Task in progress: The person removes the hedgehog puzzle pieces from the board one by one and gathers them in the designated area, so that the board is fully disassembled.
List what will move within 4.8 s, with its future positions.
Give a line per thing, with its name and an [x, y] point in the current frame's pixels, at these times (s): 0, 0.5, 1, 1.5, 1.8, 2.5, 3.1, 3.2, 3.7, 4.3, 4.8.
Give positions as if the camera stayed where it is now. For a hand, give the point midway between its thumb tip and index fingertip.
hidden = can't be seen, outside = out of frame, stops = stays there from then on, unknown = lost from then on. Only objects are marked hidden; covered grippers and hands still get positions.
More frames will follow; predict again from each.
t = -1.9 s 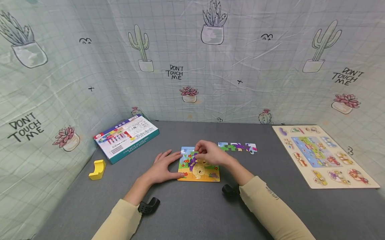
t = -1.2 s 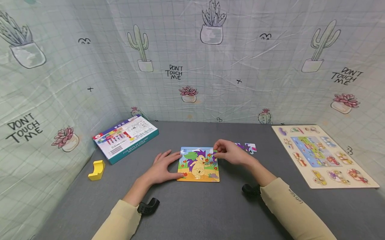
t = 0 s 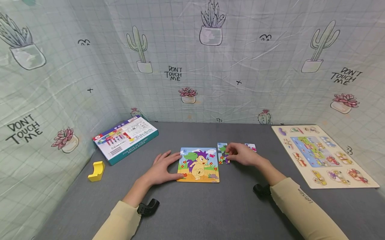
right hand: [226, 156] [225, 159] [225, 160] [225, 160] [225, 160] [220, 155] [207, 153] [204, 153] [196, 161] stops

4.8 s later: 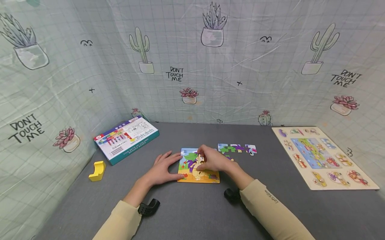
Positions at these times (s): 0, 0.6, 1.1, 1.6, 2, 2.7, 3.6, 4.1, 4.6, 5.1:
tan cross-shaped puzzle piece: [199, 162] [200, 162] [202, 159] [217, 156] [230, 158] [240, 161] stops
right hand: [195, 162] [196, 157] [200, 152] [215, 148] [228, 150] [237, 152] [238, 156] [238, 162] stops

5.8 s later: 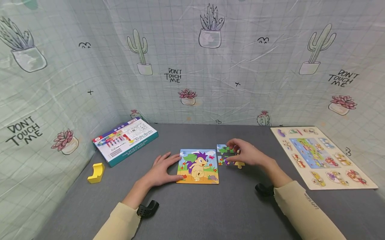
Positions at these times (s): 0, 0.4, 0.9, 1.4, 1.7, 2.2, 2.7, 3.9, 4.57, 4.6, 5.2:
tan and blue-green puzzle piece: [210, 165] [210, 165] [210, 165] [210, 164] [210, 164] [209, 163] [209, 163] [231, 155] [246, 157] [246, 157] [252, 161]
right hand: [226, 153] [214, 154] [205, 160] [205, 166] [204, 167] [204, 165] [204, 164] [230, 154] [244, 154] [244, 154] [250, 158]

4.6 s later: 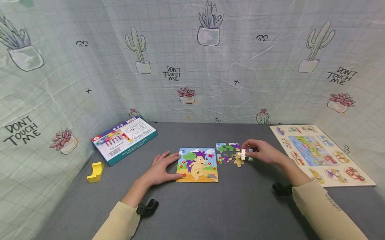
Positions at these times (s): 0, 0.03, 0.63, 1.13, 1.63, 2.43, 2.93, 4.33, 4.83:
tan and blue-green puzzle piece: [245, 155] [245, 155] [252, 159] stops
right hand: [243, 153] [243, 153] [249, 156] [249, 158] [249, 158] [249, 158] [241, 150] [187, 164] [185, 167]

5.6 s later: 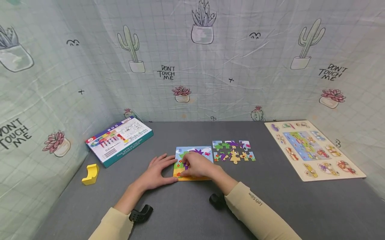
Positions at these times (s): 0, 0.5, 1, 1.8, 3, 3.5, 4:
orange corner puzzle piece with red apples: [180, 173] [180, 171] [180, 171] [184, 164] [216, 167] [222, 170] [222, 170]
right hand: [180, 171] [180, 170] [180, 167] [184, 158] [215, 162] [221, 164] [221, 165]

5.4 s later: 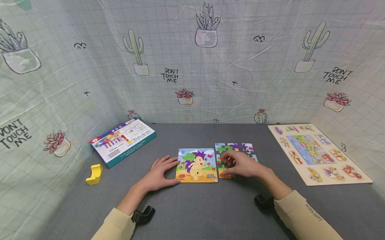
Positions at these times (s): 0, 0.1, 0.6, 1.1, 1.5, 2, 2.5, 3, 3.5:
right hand: [221, 168] [219, 167] [207, 167] [198, 168] [197, 171] [197, 173] [198, 175] [198, 173] [198, 172]

